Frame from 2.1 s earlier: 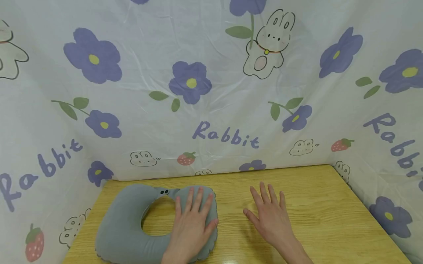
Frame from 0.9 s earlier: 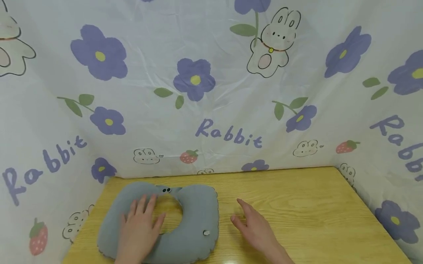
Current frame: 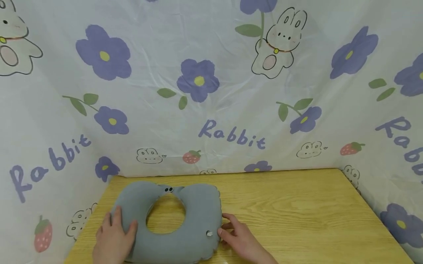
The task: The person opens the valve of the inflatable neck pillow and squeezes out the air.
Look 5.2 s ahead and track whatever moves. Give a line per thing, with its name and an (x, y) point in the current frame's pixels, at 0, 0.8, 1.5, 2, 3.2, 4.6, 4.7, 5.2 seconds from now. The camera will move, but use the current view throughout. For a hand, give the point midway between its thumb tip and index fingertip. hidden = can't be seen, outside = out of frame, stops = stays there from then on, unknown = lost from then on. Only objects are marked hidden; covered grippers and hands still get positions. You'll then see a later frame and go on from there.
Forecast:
gray inflatable neck pillow: (164, 223) (178, 214) (196, 215) (206, 220) (225, 218) stops
left hand: (124, 211) (139, 205) (155, 207) (164, 216) (182, 217) (198, 216) stops
right hand: (213, 219) (224, 211) (242, 212) (253, 216) (272, 215) (269, 221) stops

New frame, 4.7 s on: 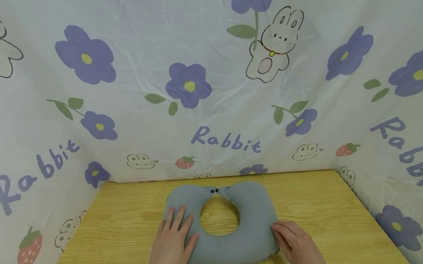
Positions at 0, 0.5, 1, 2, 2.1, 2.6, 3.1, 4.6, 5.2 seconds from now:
left hand: (192, 224) (192, 226) (192, 229) (191, 213) (191, 208) (194, 190) (194, 195) (195, 206) (193, 212)
right hand: (265, 229) (267, 229) (271, 228) (256, 202) (250, 199) (236, 190) (237, 193) (236, 205) (237, 210)

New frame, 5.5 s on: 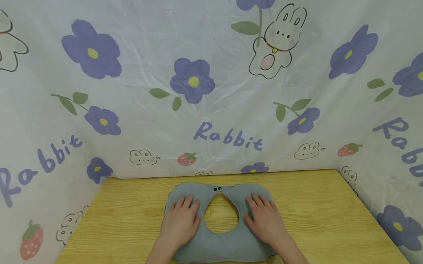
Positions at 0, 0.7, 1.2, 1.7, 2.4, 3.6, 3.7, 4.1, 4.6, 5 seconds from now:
left hand: (195, 208) (192, 216) (191, 222) (190, 223) (189, 231) (212, 246) (211, 247) (210, 248) (208, 240) (200, 207)

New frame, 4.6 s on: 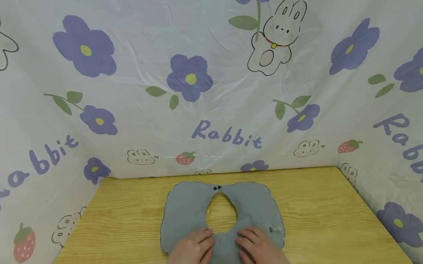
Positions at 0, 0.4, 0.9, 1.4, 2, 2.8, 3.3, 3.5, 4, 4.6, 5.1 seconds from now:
left hand: (209, 241) (199, 208) (195, 188) (196, 193) (197, 194) (194, 206) (194, 208) (193, 210) (190, 215) (192, 221) (191, 223)
right hand: (230, 241) (245, 203) (238, 188) (236, 194) (237, 195) (238, 203) (238, 206) (238, 206) (239, 212) (241, 220) (241, 220)

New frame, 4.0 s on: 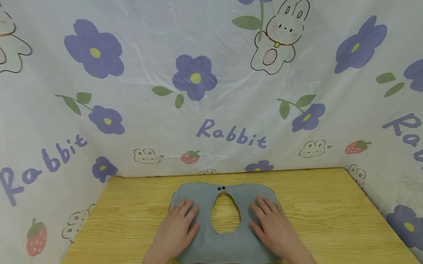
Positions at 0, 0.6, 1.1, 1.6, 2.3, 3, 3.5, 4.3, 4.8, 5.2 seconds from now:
left hand: (195, 213) (196, 220) (195, 221) (195, 229) (196, 230) (204, 242) (207, 241) (215, 259) (210, 238) (200, 202)
right hand: (243, 212) (245, 219) (245, 219) (248, 226) (246, 226) (239, 237) (235, 237) (227, 260) (234, 240) (243, 200)

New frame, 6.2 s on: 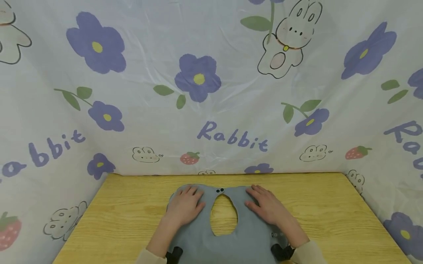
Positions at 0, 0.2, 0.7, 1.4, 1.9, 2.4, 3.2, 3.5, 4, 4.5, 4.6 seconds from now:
left hand: (198, 197) (197, 199) (193, 209) (192, 217) (193, 229) (193, 232) (194, 243) (193, 243) (202, 251) (209, 261) (209, 261)

